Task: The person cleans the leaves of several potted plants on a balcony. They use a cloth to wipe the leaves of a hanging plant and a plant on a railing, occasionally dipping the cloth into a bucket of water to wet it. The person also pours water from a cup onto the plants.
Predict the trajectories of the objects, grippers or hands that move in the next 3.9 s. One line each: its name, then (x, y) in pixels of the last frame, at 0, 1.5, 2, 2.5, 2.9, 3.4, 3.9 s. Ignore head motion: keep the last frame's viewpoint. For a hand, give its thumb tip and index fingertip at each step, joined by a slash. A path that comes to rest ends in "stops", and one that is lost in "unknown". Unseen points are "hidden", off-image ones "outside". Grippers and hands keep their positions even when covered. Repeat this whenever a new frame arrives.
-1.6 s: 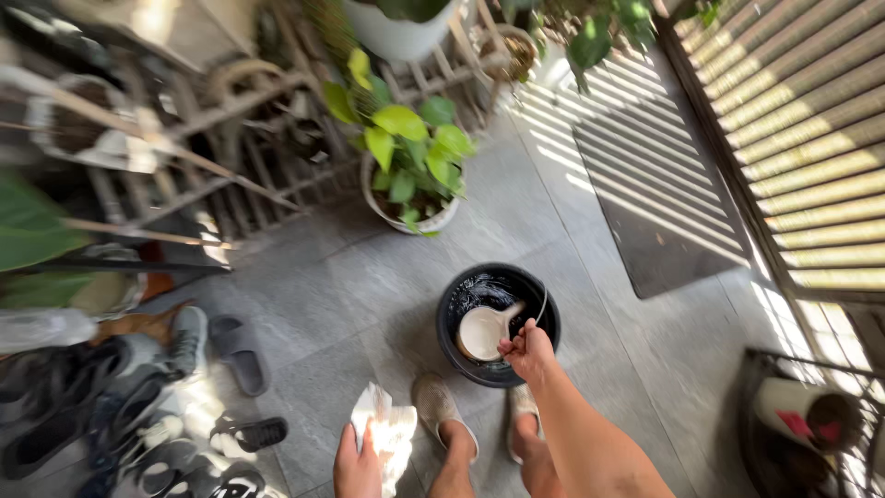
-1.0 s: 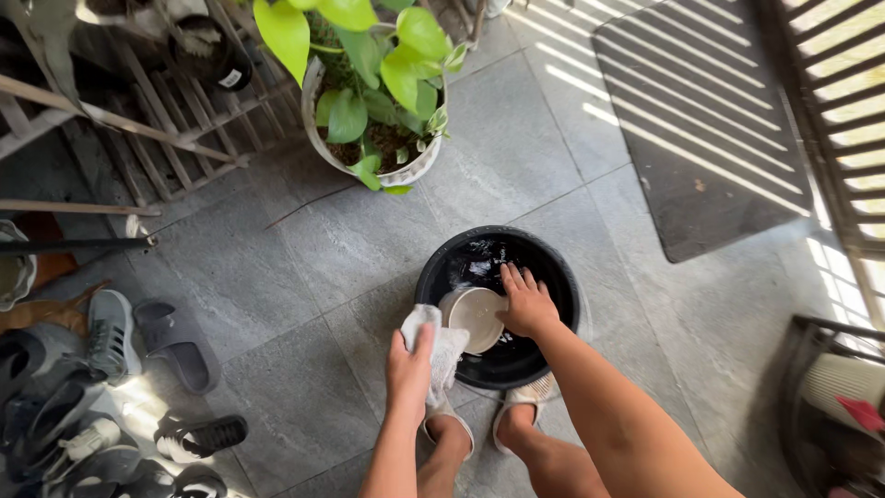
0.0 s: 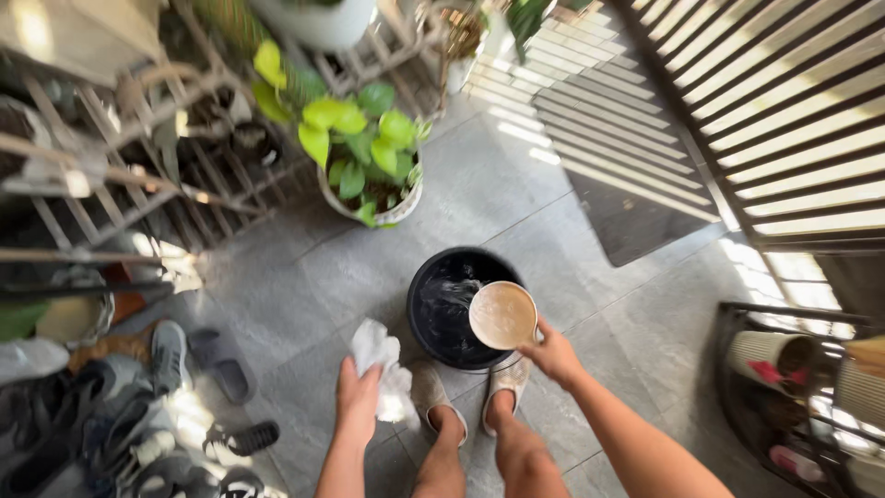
grey-white cloth: (383, 368) outside hidden hidden hidden outside hidden

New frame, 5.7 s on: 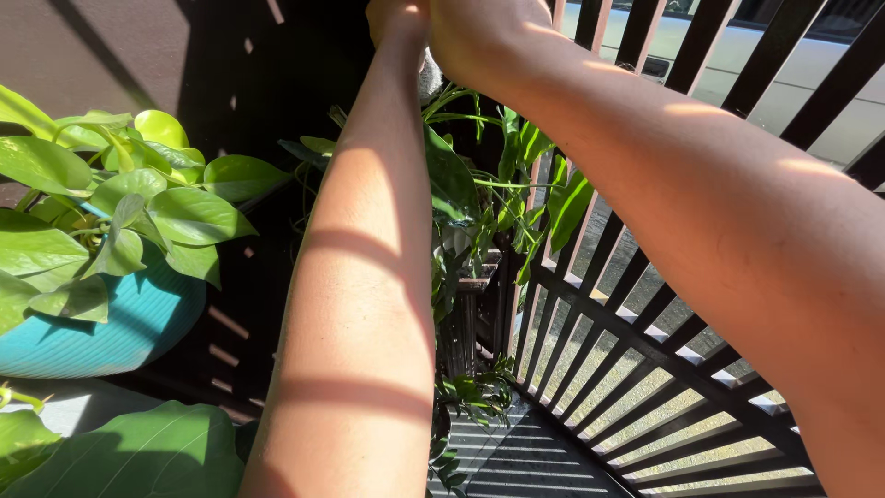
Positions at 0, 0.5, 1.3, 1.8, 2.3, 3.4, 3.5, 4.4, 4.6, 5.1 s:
grey-white cloth: (429, 76) (449, 251) outside outside outside (533, 185) (475, 144) (479, 241) (465, 180) (567, 263)

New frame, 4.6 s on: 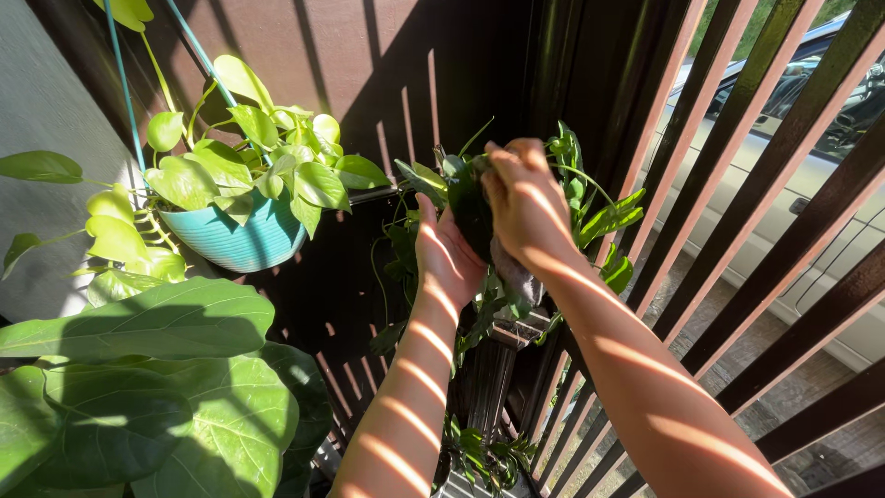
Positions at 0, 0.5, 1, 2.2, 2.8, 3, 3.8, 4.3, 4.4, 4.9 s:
grey-white cloth: (509, 256) (572, 354) (529, 463) (452, 335) (490, 357) (464, 352) (547, 396) (550, 385) (546, 372) (584, 305)
left hand: (415, 194)/(476, 180) (413, 263)/(423, 257) (536, 432)/(523, 421) (428, 301)/(454, 295) (421, 292)/(457, 292) (415, 284)/(455, 287) (552, 376)/(548, 381) (513, 399)/(507, 397) (509, 379)/(499, 373) (491, 251)/(537, 263)
right hand: (491, 190)/(490, 163) (559, 358)/(577, 312) (541, 452)/(532, 435) (455, 344)/(451, 316) (479, 367)/(470, 332) (472, 374)/(458, 343) (555, 387)/(533, 378) (544, 382)/(551, 376) (550, 370)/(550, 366) (569, 314)/(583, 299)

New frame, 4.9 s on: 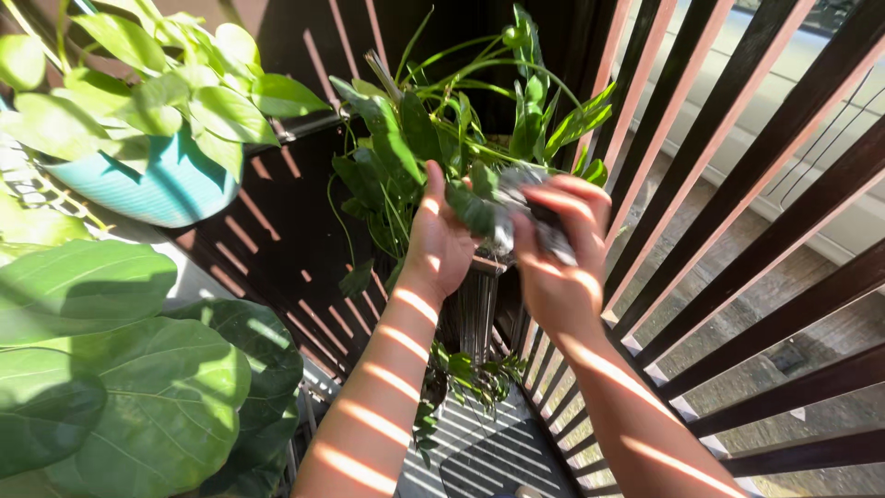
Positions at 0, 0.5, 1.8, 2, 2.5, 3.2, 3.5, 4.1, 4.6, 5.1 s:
grey-white cloth: (530, 214) (486, 239) (507, 161) (449, 192) (439, 186) (530, 298) (593, 303) (575, 329) (513, 265) (547, 329)
left hand: (431, 166)/(486, 173) (432, 181)/(467, 176) (437, 193)/(421, 155) (426, 188)/(438, 170) (416, 182)/(437, 167) (417, 202)/(429, 179) (437, 261)/(446, 255) (496, 232)/(528, 195) (477, 212)/(520, 196) (473, 214)/(496, 200)
right hand: (515, 227)/(528, 207) (489, 235)/(485, 207) (520, 140)/(518, 126) (441, 205)/(451, 185) (448, 230)/(437, 213) (540, 297)/(537, 286) (590, 257)/(593, 249) (602, 258)/(558, 279) (506, 302)/(505, 272) (553, 302)/(555, 273)

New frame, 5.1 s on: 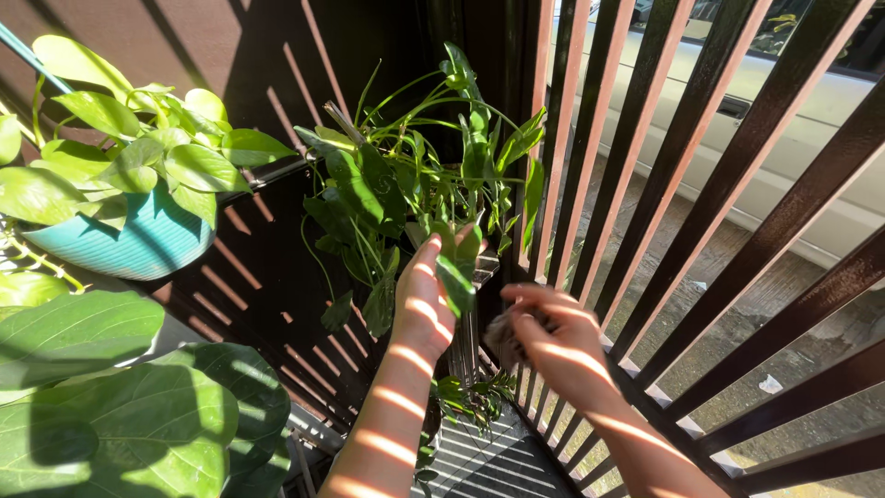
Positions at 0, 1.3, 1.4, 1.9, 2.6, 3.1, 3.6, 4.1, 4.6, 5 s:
grey-white cloth: (507, 335) (509, 206) (525, 251) (526, 272) (508, 217) (524, 155) (577, 230) (551, 275) (394, 146) (324, 182)
left hand: (432, 236)/(452, 223) (472, 175)/(520, 170) (470, 176)/(518, 171) (441, 193)/(506, 182) (470, 102)/(509, 98) (445, 116)/(498, 83) (422, 209)/(459, 201) (334, 182)/(327, 180) (296, 164)/(342, 158) (253, 161)/(348, 152)
right hand: (510, 309)/(510, 283) (515, 227)/(511, 205) (532, 251)/(525, 234) (539, 256)/(527, 244) (515, 188)/(516, 161) (520, 151)/(526, 137) (599, 211)/(594, 203) (569, 255)/(560, 238) (380, 140)/(387, 107) (347, 210)/(321, 185)

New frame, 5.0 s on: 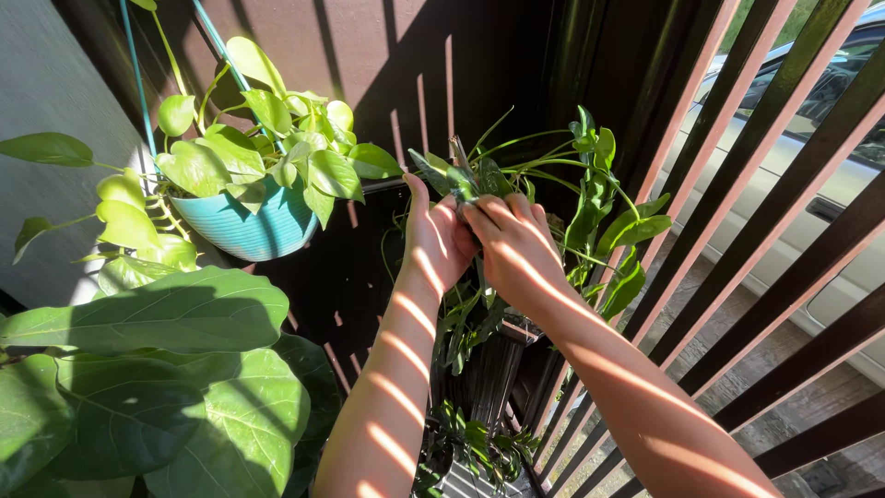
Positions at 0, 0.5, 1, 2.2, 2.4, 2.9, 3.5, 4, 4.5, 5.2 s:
grey-white cloth: (470, 210) (503, 348) (431, 398) (395, 272) (396, 276) (432, 319) (462, 319) (432, 211) (393, 222) (410, 224)
left hand: (403, 176)/(485, 186) (375, 259)/(375, 258) (344, 297)/(412, 316) (323, 256)/(402, 248) (325, 254)/(403, 250) (346, 252)/(380, 263) (423, 227)/(425, 231) (374, 216)/(399, 210) (381, 223)/(405, 215) (392, 217)/(420, 218)
right hand: (483, 240)/(467, 212) (503, 353)/(489, 333) (429, 389)/(414, 371) (392, 290)/(389, 268) (397, 280)/(389, 263) (436, 310)/(436, 276) (450, 305)/(444, 288) (421, 192)/(423, 180) (400, 242)/(391, 214) (423, 240)/(411, 215)

